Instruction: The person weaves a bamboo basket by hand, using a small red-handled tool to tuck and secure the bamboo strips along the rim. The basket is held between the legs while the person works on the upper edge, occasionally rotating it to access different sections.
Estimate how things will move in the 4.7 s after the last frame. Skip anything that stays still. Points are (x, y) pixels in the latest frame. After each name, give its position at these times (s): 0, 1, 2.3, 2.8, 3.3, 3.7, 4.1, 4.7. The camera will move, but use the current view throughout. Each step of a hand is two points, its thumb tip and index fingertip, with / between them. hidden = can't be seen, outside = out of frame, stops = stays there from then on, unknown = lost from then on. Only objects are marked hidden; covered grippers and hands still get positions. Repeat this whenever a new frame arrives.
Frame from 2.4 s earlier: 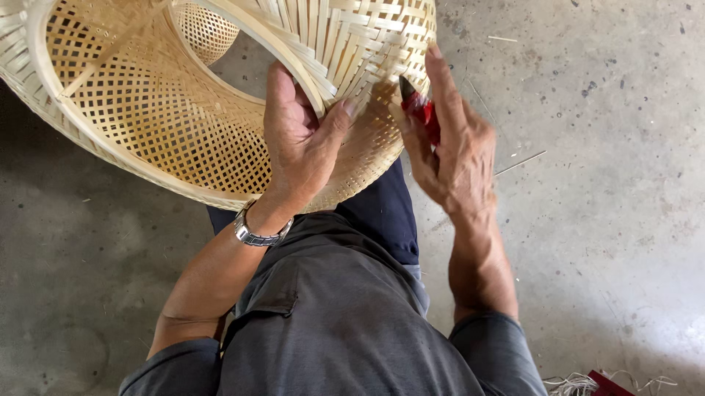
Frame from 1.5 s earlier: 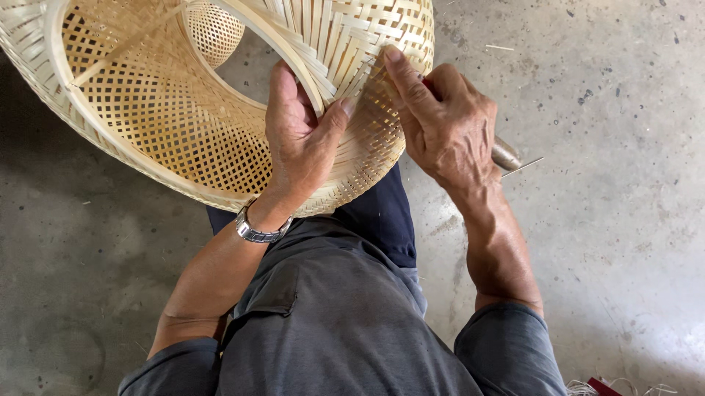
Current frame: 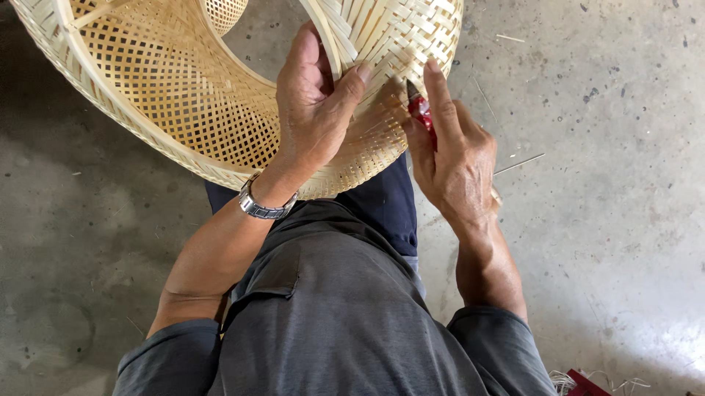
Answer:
large woven bamboo basket: (248, 82) (244, 69) (294, 72) (291, 77) stops
knife with red band and long handle: (422, 113) (471, 76) (450, 105) (436, 116) (462, 117) (418, 124) (411, 125) (435, 127)
left hand: (365, 67)/(343, 23) (364, 76)/(344, 44) (333, 74)/(347, 61) (333, 79)/(342, 51) (331, 71)/(345, 54) (337, 68)/(349, 46) stops
right hand: (407, 115)/(434, 65) (463, 75)/(480, 41) (431, 86)/(468, 44) (417, 110)/(459, 57) (456, 119)/(483, 66) (406, 129)/(430, 77) (397, 131)/(412, 75) (406, 123)/(404, 88)

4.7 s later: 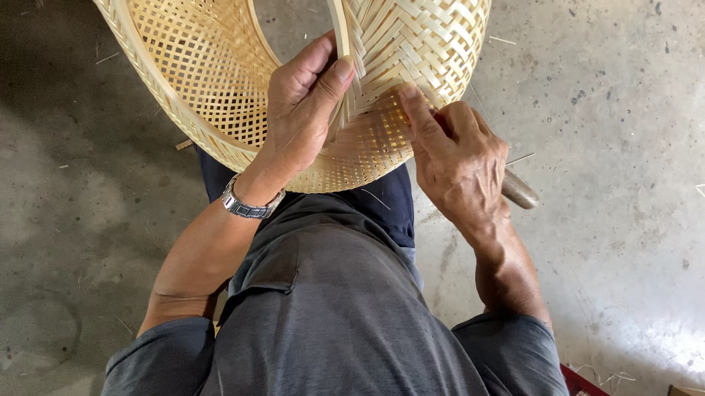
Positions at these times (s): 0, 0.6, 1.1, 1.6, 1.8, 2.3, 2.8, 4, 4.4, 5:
large woven bamboo basket: (297, 75) (296, 73) (298, 72) (298, 70) (295, 67) (280, 73) (278, 72) (278, 77) (243, 71) (246, 72)
knife with red band and long handle: (443, 126) (438, 105) (479, 105) (530, 81) (500, 90) (422, 113) (413, 102) (529, 54) (448, 96) (443, 108)
left hand: (347, 63)/(360, 35) (348, 69)/(356, 34) (349, 78)/(362, 46) (335, 71)/(363, 57) (354, 81)/(361, 47) (367, 91)/(371, 46) (370, 87)/(375, 47) unknown
right hand: (413, 121)/(414, 85) (424, 118)/(445, 52) (454, 88)/(450, 45) (500, 67)/(536, 20) (461, 100)/(474, 51) (400, 116)/(447, 58) (401, 114)/(432, 65) (465, 65)/outside (401, 106)/(442, 47) (389, 112)/(442, 50)

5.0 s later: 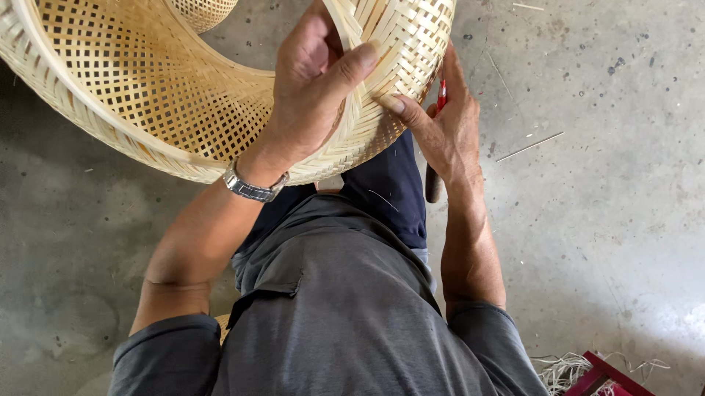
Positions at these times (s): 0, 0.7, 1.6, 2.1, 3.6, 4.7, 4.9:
large woven bamboo basket: (231, 77) (230, 75) (232, 78) (229, 77) (224, 76) (219, 67) (232, 72)
knife with red band and long handle: (442, 97) (454, 114) (416, 157) (402, 162) (426, 134) (466, 83) (463, 96)
left hand: (367, 60)/(365, 8) (373, 93)/(350, 30) (364, 94)/(360, 42) (359, 97)/(363, 45) (367, 78)/(367, 37) (335, 70)/(351, 30) (371, 71)/outside
right hand: (383, 105)/(438, 35) (434, 102)/(458, 65) (383, 170)/(387, 90) (373, 179)/(375, 95) (398, 155)/(390, 80) (407, 101)/(465, 9) (403, 110)/(460, 33)

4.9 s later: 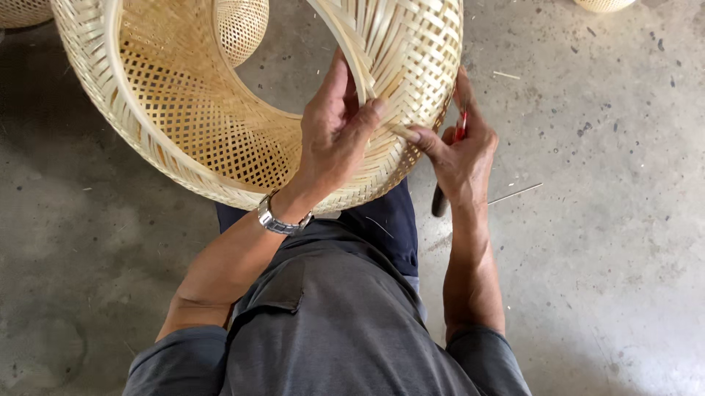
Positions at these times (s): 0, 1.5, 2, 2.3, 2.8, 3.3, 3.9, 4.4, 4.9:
knife with red band and long handle: (460, 126) (422, 141) (418, 132) (420, 121) hidden hidden (420, 103) (434, 121) (411, 124)
left hand: (382, 102)/(355, 34) (380, 123)/(385, 92) (387, 122)/(382, 91) (386, 121)/(382, 89) (389, 128)/(388, 92) (386, 124)/(383, 85) (371, 119)/(375, 77) (370, 112)/(370, 104) (371, 113)/(364, 120)
right hand: (406, 136)/(458, 72) (409, 152)/(433, 123) (410, 144)/(435, 125) (433, 132)/(463, 131) (442, 97)/(477, 90) (425, 104)/(466, 85) (408, 125)/(417, 89) (423, 129)/(439, 105) (404, 140)/(422, 108)

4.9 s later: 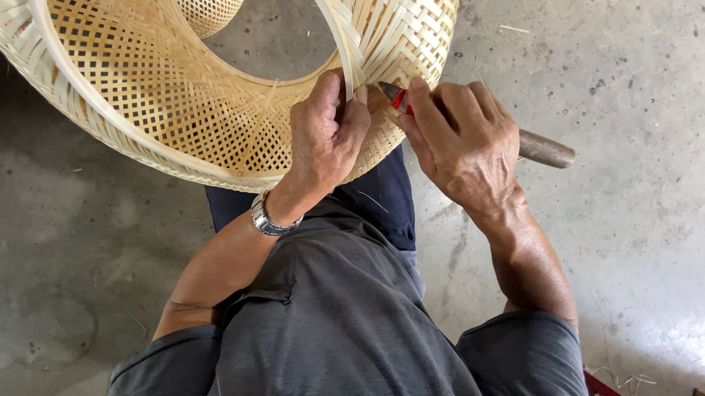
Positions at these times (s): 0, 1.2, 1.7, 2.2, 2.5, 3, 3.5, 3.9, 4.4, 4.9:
knife with red band and long handle: (404, 102) (428, 95) (431, 146) (418, 150) (462, 143) (454, 114) (419, 119) (415, 121) (411, 121) (420, 106)
left hand: (360, 92)/(354, 100) (369, 91)/(356, 106) (366, 90)/(358, 96) (368, 96)/(365, 91) (363, 91)/(362, 74) (368, 93)/(364, 91) (373, 97)/(373, 81) (375, 98)/(369, 83) (377, 101)/(367, 91) (381, 103)/(373, 96)
right hand: (397, 120)/(417, 85) (418, 107)/(433, 80) (390, 162)/(398, 76) (383, 175)/(381, 82) (415, 133)/(427, 86) (423, 105)/(462, 59) (409, 124)/(424, 92) (406, 130)/(401, 103) (412, 124)/(405, 96) (414, 102)/(440, 116)

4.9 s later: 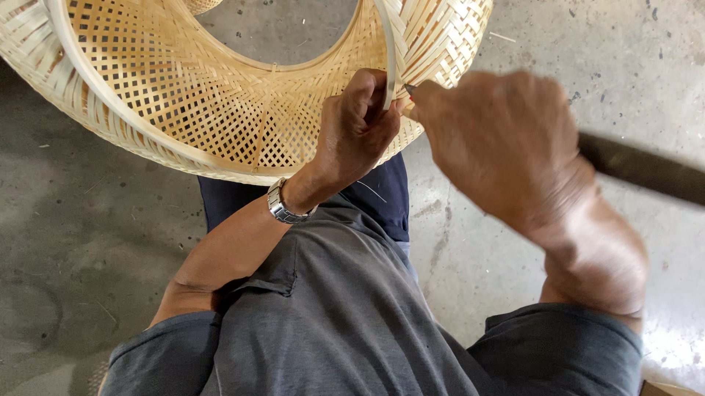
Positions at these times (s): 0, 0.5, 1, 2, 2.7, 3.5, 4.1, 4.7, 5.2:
large woven bamboo basket: (248, 75) (251, 75) (249, 71) (246, 64) (249, 65) (246, 64) (241, 63) (251, 56) (233, 49)
knife with red band and long handle: (441, 103) (442, 79) (495, 100) (468, 127) (439, 128) (406, 143) (431, 130) (490, 90) (439, 128)
left hand: (397, 98)/(390, 90) (392, 95)/(392, 88) (397, 88)/(399, 56) (398, 81)/(385, 58) (396, 91)/(386, 52) (389, 90)/(384, 50) (383, 81)/(382, 63) outside outside
right hand: (436, 99)/(459, 115) (430, 84)/(452, 84) (482, 84)/(476, 62) (448, 108)/(470, 73) (431, 116)/(427, 71) (408, 124)/(405, 78) (429, 106)/(432, 65) (431, 106)/(495, 15) (395, 132)/(439, 77)

